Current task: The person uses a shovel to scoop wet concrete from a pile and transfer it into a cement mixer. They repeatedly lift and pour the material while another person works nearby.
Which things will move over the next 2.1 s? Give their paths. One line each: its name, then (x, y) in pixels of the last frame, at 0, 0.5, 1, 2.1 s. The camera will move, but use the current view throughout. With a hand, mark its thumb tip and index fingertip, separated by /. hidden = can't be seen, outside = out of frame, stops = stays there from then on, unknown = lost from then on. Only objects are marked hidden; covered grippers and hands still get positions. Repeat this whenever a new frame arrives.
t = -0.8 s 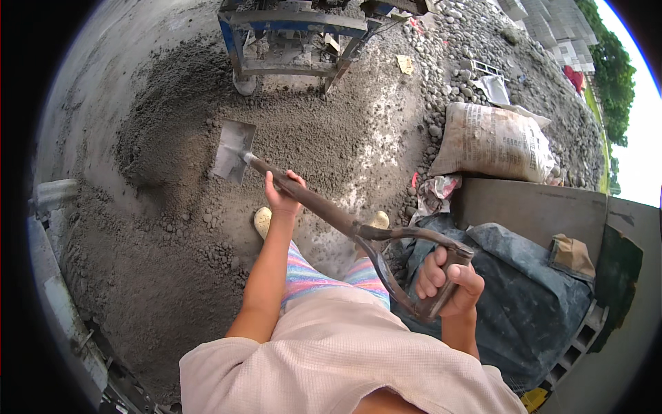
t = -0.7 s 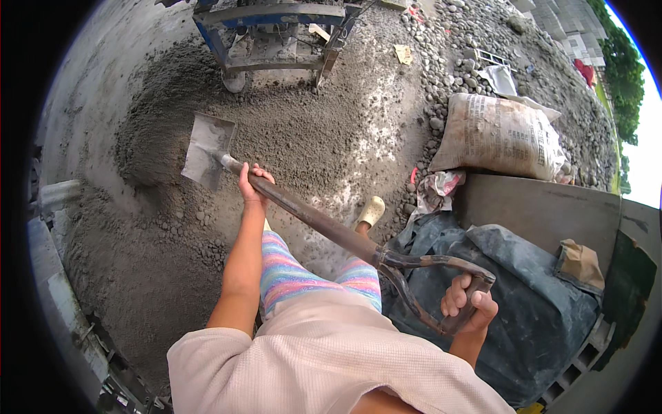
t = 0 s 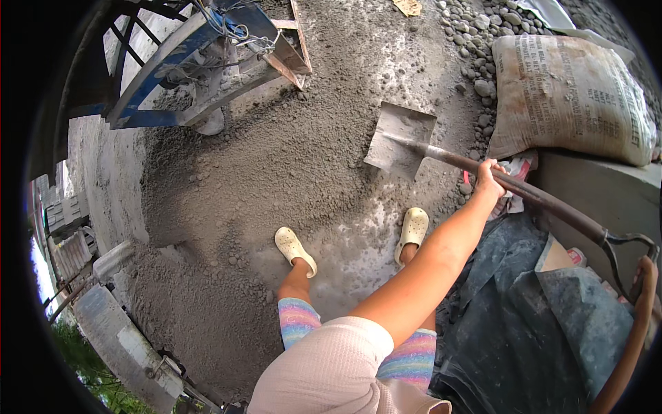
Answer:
metal shovel with D-handle: (514, 185) (377, 166) (308, 299) hidden
left hand: (487, 155)/(487, 162) (347, 147)/(347, 153) (294, 257)/(294, 264) unknown
right hand: (643, 254)/(642, 260) (524, 192)/(526, 193) (437, 387)/(441, 387) outside

